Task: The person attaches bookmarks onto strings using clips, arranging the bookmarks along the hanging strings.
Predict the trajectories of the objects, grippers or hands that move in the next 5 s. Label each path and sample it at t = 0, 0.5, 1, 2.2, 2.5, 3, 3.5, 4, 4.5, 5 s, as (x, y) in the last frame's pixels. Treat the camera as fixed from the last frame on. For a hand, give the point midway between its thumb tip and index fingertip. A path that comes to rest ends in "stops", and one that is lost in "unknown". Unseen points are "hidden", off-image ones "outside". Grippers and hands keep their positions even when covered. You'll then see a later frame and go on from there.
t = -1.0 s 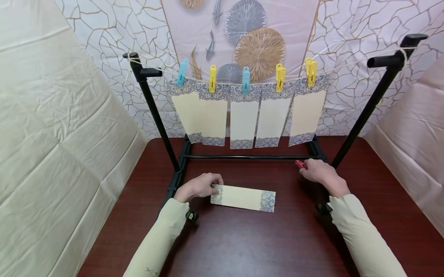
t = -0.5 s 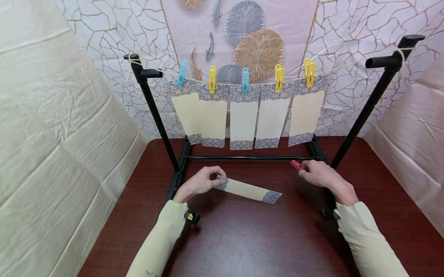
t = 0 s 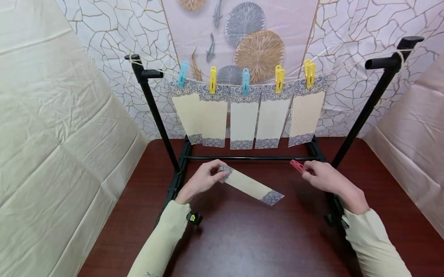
cream paper bookmark with patterned ends: (250, 185) (255, 177) (264, 170) (297, 153) (307, 149) (316, 141) (327, 135) (335, 130) (337, 127) (338, 123)
red plastic clothespin: (298, 166) (309, 156) (323, 138) (351, 79) (353, 64) (352, 56) (351, 61) (350, 69) (348, 77) (346, 79)
left hand: (232, 172) (241, 164) (255, 149) (296, 121) (307, 115) (318, 106) (329, 98) (333, 93) (336, 89) (338, 87)
right hand: (307, 174) (321, 164) (336, 142) (362, 74) (363, 56) (362, 46) (358, 47) (356, 52) (352, 60) (349, 66)

